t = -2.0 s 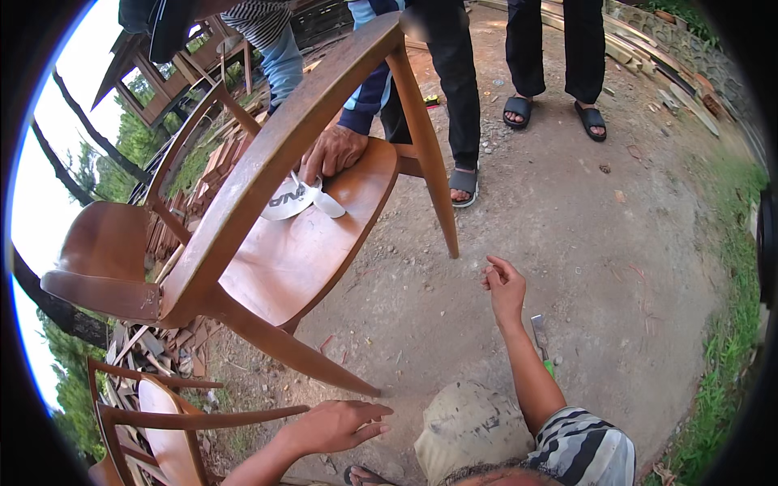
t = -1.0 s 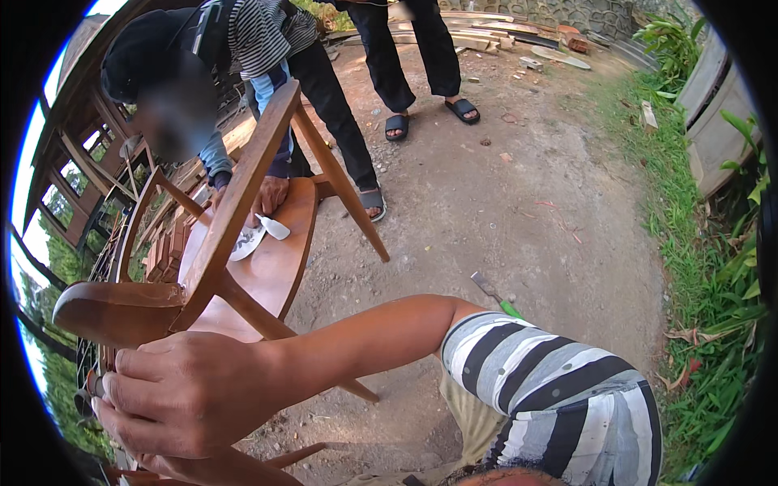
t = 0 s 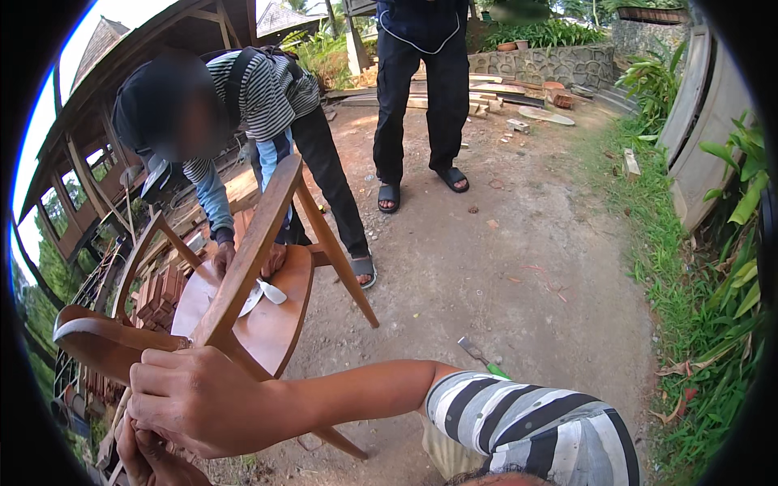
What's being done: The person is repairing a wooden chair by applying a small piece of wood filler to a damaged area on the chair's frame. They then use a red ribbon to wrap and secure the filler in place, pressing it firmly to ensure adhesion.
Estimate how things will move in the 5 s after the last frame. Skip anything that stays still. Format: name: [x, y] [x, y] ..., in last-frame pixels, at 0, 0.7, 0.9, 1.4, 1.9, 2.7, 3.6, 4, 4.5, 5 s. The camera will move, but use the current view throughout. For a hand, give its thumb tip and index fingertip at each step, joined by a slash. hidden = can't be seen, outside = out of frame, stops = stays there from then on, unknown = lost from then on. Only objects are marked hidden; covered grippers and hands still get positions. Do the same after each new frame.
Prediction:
small yellowish piece of wood filler: hidden hidden hidden hidden hidden [193, 367] [185, 394] [182, 407] [192, 379] [191, 372]
left hand: [134, 428]/[128, 410] [166, 407]/[163, 400] [176, 402]/[172, 395] [163, 409]/[154, 392] [167, 405]/[155, 390] [191, 377]/[184, 370] [191, 390]/[182, 382] [181, 415]/[178, 395] [181, 392]/[178, 371] [186, 381]/[178, 363]
right hand: [161, 427]/[160, 415] [178, 416]/[164, 406] [185, 409]/[173, 400] [178, 408]/[176, 403] [181, 399]/[186, 390] [203, 366]/[195, 358] [200, 382]/[191, 379] [203, 410]/[190, 395] [204, 381]/[204, 375] [200, 370]/[194, 362]

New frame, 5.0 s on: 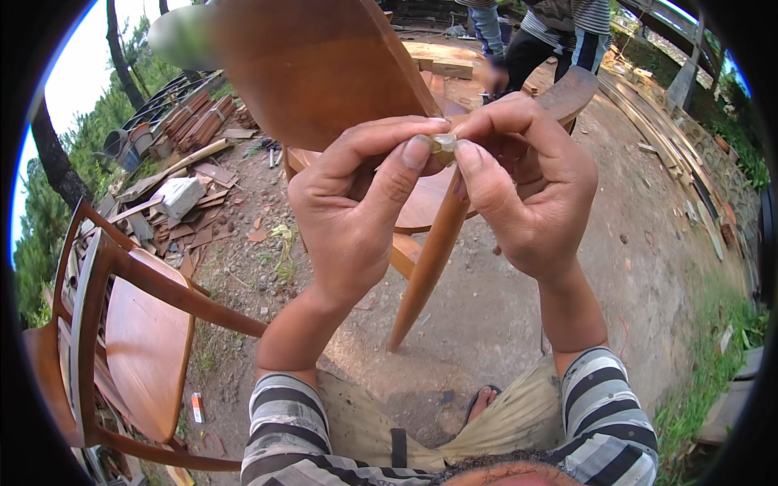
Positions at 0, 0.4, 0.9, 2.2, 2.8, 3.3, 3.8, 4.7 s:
small yellowish piece of wood filler: [442, 145] [452, 161] [407, 126] [447, 150] [446, 144] [443, 150] [452, 142] [428, 181]
left hand: [418, 149]/[427, 121] [428, 162]/[435, 140] [385, 133]/[388, 108] [424, 163]/[396, 122] [429, 162]/[429, 138] [429, 160]/[422, 139] [444, 160]/[437, 141] [415, 184]/[426, 167]
right hand: [462, 151]/[466, 136] [462, 153]/[463, 149] [458, 152]/[457, 138] [468, 161]/[468, 143] [463, 166]/[467, 146] [459, 161]/[468, 147] [467, 150]/[475, 140] [458, 188]/[450, 168]

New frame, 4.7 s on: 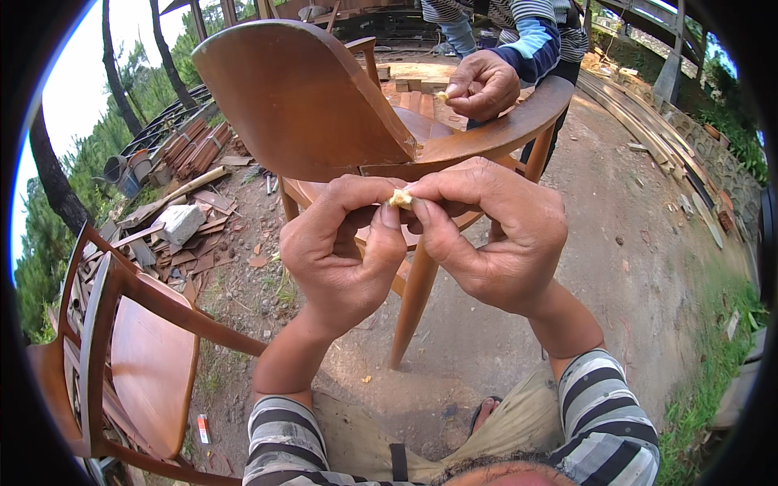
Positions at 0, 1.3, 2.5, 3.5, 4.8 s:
small yellowish piece of wood filler: [400, 199] [260, 155] [383, 184] [391, 167] hidden
left hand: [389, 203]/[397, 187] [248, 159]/[248, 142] [380, 192]/[395, 184] [374, 172]/[394, 176] [303, 226]/[303, 229]
right hand: [427, 204]/[417, 187] [431, 87]/[426, 73] [385, 191]/[389, 187] [396, 179]/[405, 179] [420, 315]/[420, 308]

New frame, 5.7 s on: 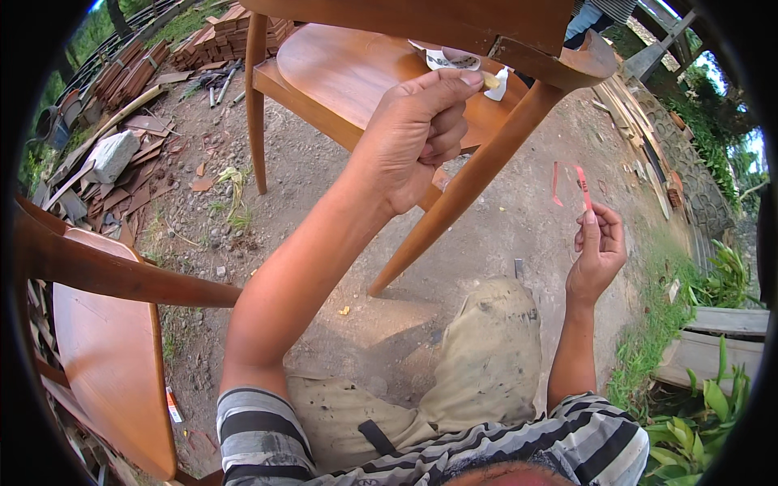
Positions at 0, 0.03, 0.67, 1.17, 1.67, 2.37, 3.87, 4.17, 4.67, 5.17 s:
small yellowish piece of wood filler: [490, 80] [498, 76] [487, 61] [490, 65] [494, 66] [494, 67] [496, 62] stops
red ribbon with black lettering: [580, 180] [591, 173] [522, 136] [501, 86] [501, 81] [503, 82] [499, 79] [496, 78] [498, 74] [502, 79]
left hand: [473, 77]/[469, 88] [481, 74]/[477, 84] [473, 59]/[472, 67] [475, 59]/[467, 70] [481, 55]/[466, 64] [480, 56]/[466, 68] [475, 61]/[469, 74] [479, 58]/[465, 77] [476, 53]/[473, 65] [464, 36]/[472, 56]
right hand: [587, 215]/[587, 206] [598, 216]/[600, 206] [568, 175]/[567, 160] [542, 110]/[534, 93] [534, 105]/[525, 88] [531, 104]/[521, 86] [521, 100]/[515, 81] [507, 95]/[511, 86] [508, 91]/[510, 75] [505, 86]/[511, 74]

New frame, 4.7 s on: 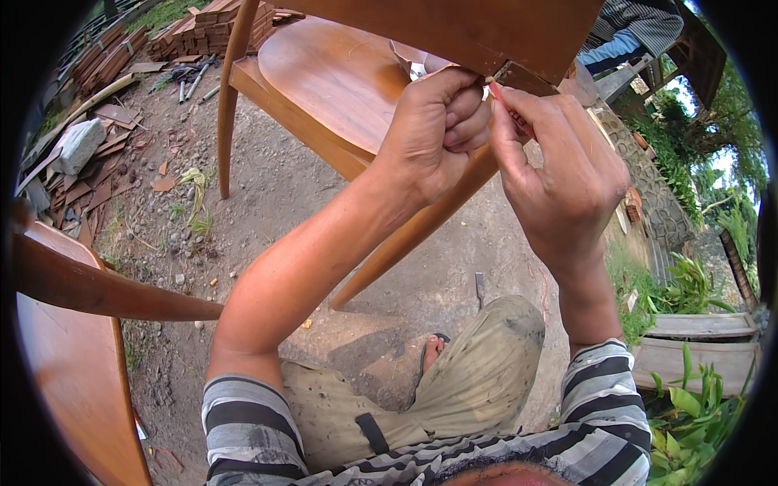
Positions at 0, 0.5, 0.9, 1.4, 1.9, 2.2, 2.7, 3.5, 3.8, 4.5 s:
red ribbon with black lettering: [501, 97] [503, 102] [499, 95] [512, 106] [512, 109] [508, 110] [506, 111] [519, 111] [522, 106] [512, 109]
left hand: [473, 72]/[470, 84] [463, 54]/[469, 75] [462, 62]/[461, 87] [476, 68]/[481, 88] [468, 69]/[469, 90] [470, 62]/[465, 81] [472, 78]/[484, 89] [474, 74]/[477, 94] [477, 64]/[471, 88] [469, 59]/[472, 80]
right hand: [504, 113]/[511, 99] [501, 108]/[512, 98] [508, 113]/[517, 97] [511, 107]/[518, 94] [494, 96]/[504, 85] [494, 97]/[502, 84] [496, 108]/[511, 95] [503, 106]/[517, 93] [504, 94]/[519, 84] [495, 97]/[507, 88]

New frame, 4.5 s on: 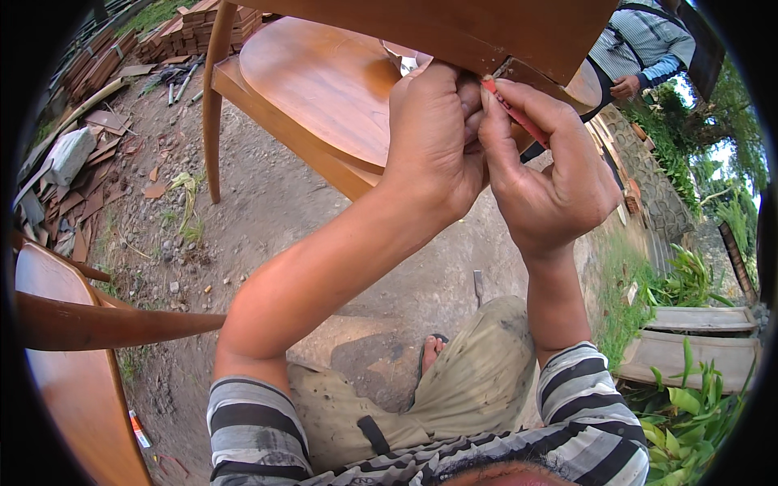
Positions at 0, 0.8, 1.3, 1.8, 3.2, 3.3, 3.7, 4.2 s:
small yellowish piece of wood filler: [487, 78] [477, 78] [484, 79] [471, 80] [503, 126] [496, 124] [486, 91] [498, 113]
red ribbon with black lettering: [513, 112] [518, 120] [536, 137] [535, 146] [509, 180] [505, 176] [525, 195] [507, 183]
left hand: [463, 53]/[466, 78] [456, 83]/[451, 109] [477, 75]/[451, 101] [464, 87]/[456, 86] [485, 120]/[472, 112] [483, 124]/[471, 116] [477, 102]/[465, 95] [489, 118]/[472, 106]
right hand: [493, 97]/[507, 87] [541, 140]/[550, 134] [555, 147]/[567, 141] [576, 157]/[578, 151] [520, 135]/[523, 132] [515, 132]/[522, 126] [564, 140]/[546, 138] [548, 154]/[513, 145]

